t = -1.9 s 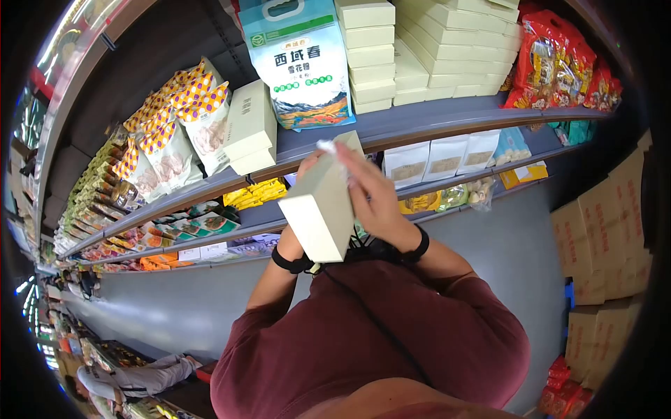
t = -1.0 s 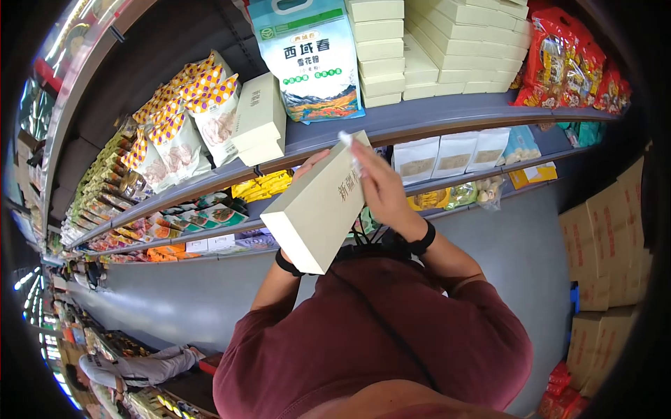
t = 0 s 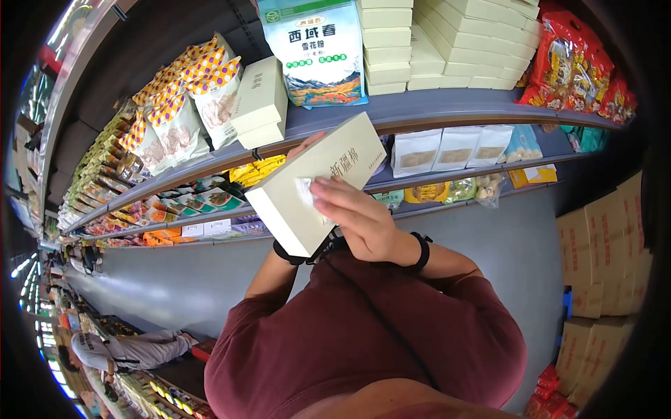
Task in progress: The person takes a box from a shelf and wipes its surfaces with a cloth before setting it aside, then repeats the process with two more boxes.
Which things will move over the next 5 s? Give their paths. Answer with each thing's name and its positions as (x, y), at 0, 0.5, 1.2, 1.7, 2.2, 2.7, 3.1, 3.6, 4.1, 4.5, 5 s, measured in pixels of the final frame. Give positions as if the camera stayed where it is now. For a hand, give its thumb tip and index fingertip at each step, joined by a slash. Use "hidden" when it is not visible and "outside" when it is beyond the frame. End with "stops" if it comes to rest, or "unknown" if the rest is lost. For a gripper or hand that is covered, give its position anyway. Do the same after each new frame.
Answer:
long cream box with gold lettering: (317, 180) (313, 184) (310, 187) (300, 184) (295, 194) (321, 179) (303, 204) (319, 203) (307, 217) (294, 209) (245, 179)
white wiping cloth: (305, 191) (322, 181) (315, 180) (298, 186) (341, 157) (316, 212) (349, 159) (332, 153) (358, 158) (304, 176) (305, 163)
left hand: (324, 168)/(319, 140) (344, 199)/(329, 166) (340, 209)/(323, 172) (327, 199)/(306, 155) (347, 197)/(302, 145) (363, 184)/(326, 140) (285, 167)/(307, 143) (337, 198)/(321, 157) (293, 187)/(305, 156) (293, 201)/(296, 162) (273, 210)/(248, 160)
right hand: (348, 208)/(321, 191) (362, 194)/(339, 178) (343, 199)/(319, 185) (334, 203)/(308, 191) (370, 178)/(347, 156) (344, 228)/(323, 218) (367, 177)/(348, 158) (354, 177)/(331, 159) (368, 166)/(353, 146) (319, 204)/(300, 190) (296, 167)/(293, 146)

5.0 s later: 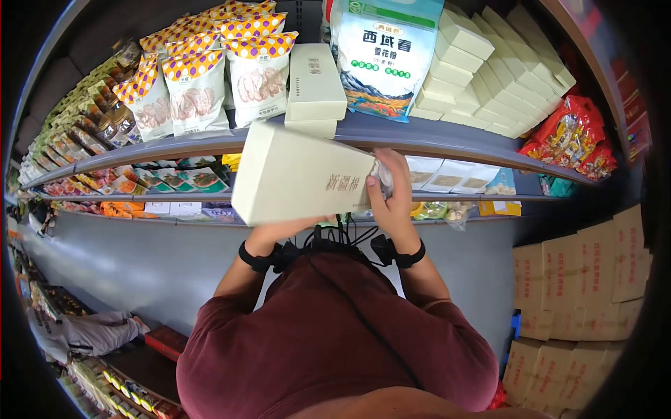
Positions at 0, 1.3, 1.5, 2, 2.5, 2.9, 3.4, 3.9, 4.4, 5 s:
long cream box with gold lettering: (306, 176) (247, 218) (231, 219) (233, 190) (236, 175) (241, 175) (246, 221) (234, 229) (238, 224) (236, 206)
white wiping cloth: (383, 176) (246, 262) (277, 234) (336, 180) (326, 192) (336, 187) (317, 184) (296, 181) (305, 185) (291, 181)
left hand: (333, 217)/(318, 157) (252, 224)/(243, 195) (234, 229)/(226, 196) (230, 219)/(227, 180) (229, 201)/(224, 165) (234, 199)/(235, 166) (210, 208)/(216, 181) (235, 228)/(233, 207) (237, 221)/(234, 201) (237, 203)/(223, 185)
right hand: (369, 177)/(374, 155) (263, 255)/(232, 233) (309, 196)/(294, 170) (339, 183)/(338, 153) (334, 183)/(331, 159) (309, 182)/(334, 149) (330, 177)/(323, 163) (295, 204)/(285, 183) (314, 189)/(300, 174) (292, 195)/(297, 153)

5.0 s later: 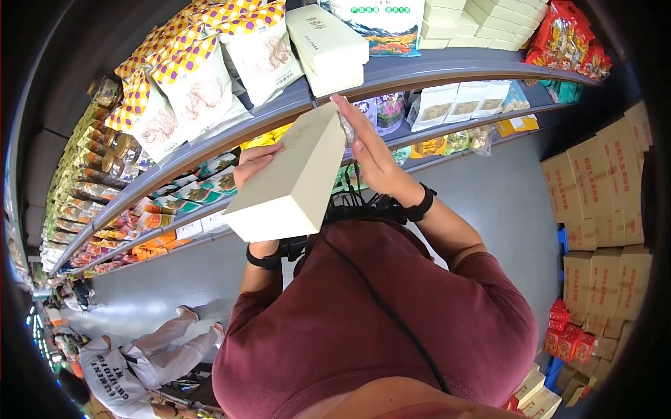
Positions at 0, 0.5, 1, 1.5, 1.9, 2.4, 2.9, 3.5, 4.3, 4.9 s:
long cream box with gold lettering: (295, 176) (298, 177) (306, 200) (308, 170) (335, 19) (328, 16) (326, 19) (327, 23) (322, 20) (322, 20)
white wiping cloth: (347, 130) (351, 128) (400, 139) hidden hidden hidden hidden (376, 50) hidden hidden
left hand: (295, 172)/(272, 158) (298, 172)/(278, 159) (277, 197)/(277, 165) (265, 166)/(260, 134) (340, 89)/(304, 35) (340, 85)/(303, 49) (315, 87)/(269, 67) (330, 82)/(291, 56) (327, 83)/(292, 58) (333, 100)/(301, 75)
right hand: (354, 143)/(341, 101) (356, 139)/(342, 103) (436, 139)/(381, 106) (425, 216)/(392, 141) (377, 108)/(413, 44) (335, 56)/(374, 13) (334, 54)/(372, 13) (342, 52)/(373, 16) (410, 53)/(412, 52) (458, 45)/(465, 23)

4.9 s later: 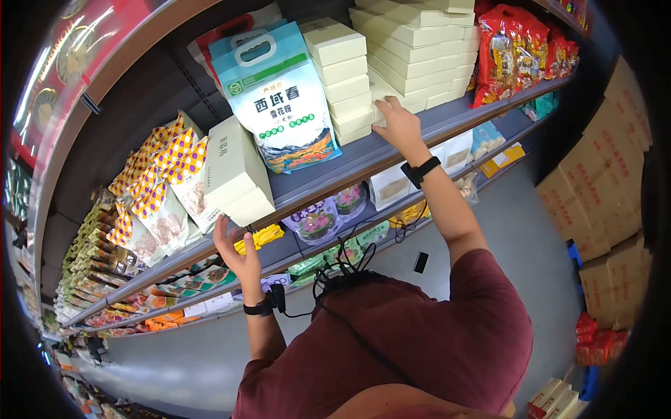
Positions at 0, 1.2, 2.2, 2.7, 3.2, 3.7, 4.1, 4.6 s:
white wiping cloth: hidden (470, 202) (419, 175) (361, 184) (388, 176) (394, 178) (412, 173) (371, 183)
long cream box with gold lettering: (383, 89) (431, 146) (320, 235) (325, 223) stops
left hand: (247, 233)/(219, 218) (337, 230)/(333, 209) (343, 275)/(282, 216) (353, 240)/(308, 205) (352, 241)/(311, 208) (347, 241)/(310, 210) (340, 238)/(318, 213) (348, 239)/(311, 209)
right hand: (376, 130)/(379, 102) (444, 199)/(475, 169) (418, 165)/(415, 143) (363, 183)/(358, 165) (392, 158)/(379, 161) (402, 165)/(400, 162) (431, 145)/(421, 141) (390, 185)/(377, 182)

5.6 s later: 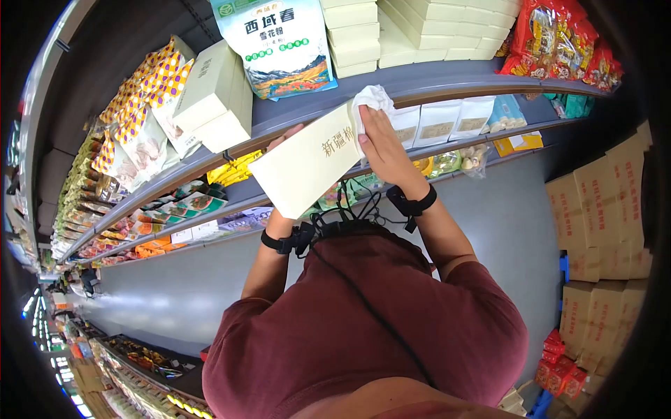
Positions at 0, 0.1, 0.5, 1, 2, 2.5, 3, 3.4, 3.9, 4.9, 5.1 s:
white wiping cloth: (372, 105) (364, 107) (373, 104) (298, 185) (366, 95) (354, 122) (356, 120) (342, 111) (351, 97) (345, 159) (365, 162)
long cream box with gold lettering: (310, 159) (306, 158) (312, 162) (338, 140) (311, 162) (298, 159) (296, 149) (304, 171) (328, 172) (325, 175) (331, 179)
left hand: (333, 179)/(301, 140) (328, 181)/(301, 146) (337, 174)/(302, 134) (328, 161)/(307, 129) (343, 183)/(296, 133) (327, 185)/(304, 150) (302, 182)/(281, 153) (322, 200)/(282, 165) (331, 207)/(306, 175) (333, 202)/(306, 168) (339, 203)/(315, 166)
right hand: (358, 140)/(360, 109) (354, 143)/(357, 112) (358, 137)/(362, 109) (305, 249)/(292, 215) (351, 137)/(358, 104) (338, 174)/(338, 137) (343, 159)/(350, 126) (338, 174)/(332, 132) (374, 122)/(355, 105) (376, 250)/(342, 175) (374, 254)/(349, 183)

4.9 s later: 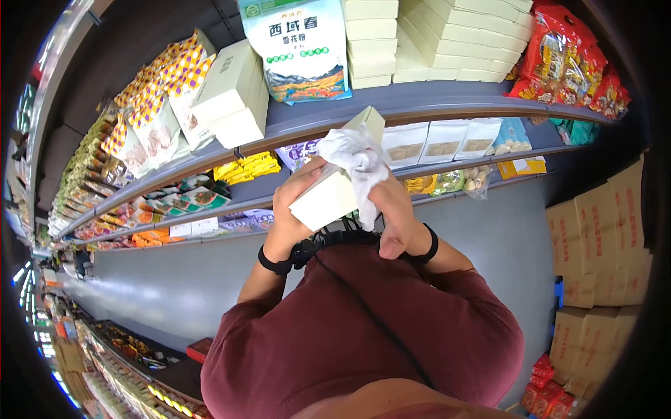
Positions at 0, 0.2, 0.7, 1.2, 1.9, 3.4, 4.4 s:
white wiping cloth: (358, 162) (376, 167) (374, 176) (434, 135) (379, 116) (334, 137) (340, 144)
long cream box with gold lettering: (335, 178) (342, 181) (350, 130) (379, 152) (324, 143) (287, 168) (302, 184)
left hand: (340, 205)/(319, 169) (346, 206)/(328, 168) (363, 189)/(357, 148) (384, 179)/(376, 138) (339, 169)/(308, 131) (310, 187)/(280, 153) (316, 181)/(278, 171)
right hand: (380, 251)/(353, 178) (377, 254)/(359, 186) (339, 245)/(354, 219) (411, 208)/(424, 149) (333, 170)/(370, 110) (323, 214)/(324, 144) (365, 251)/(331, 159)

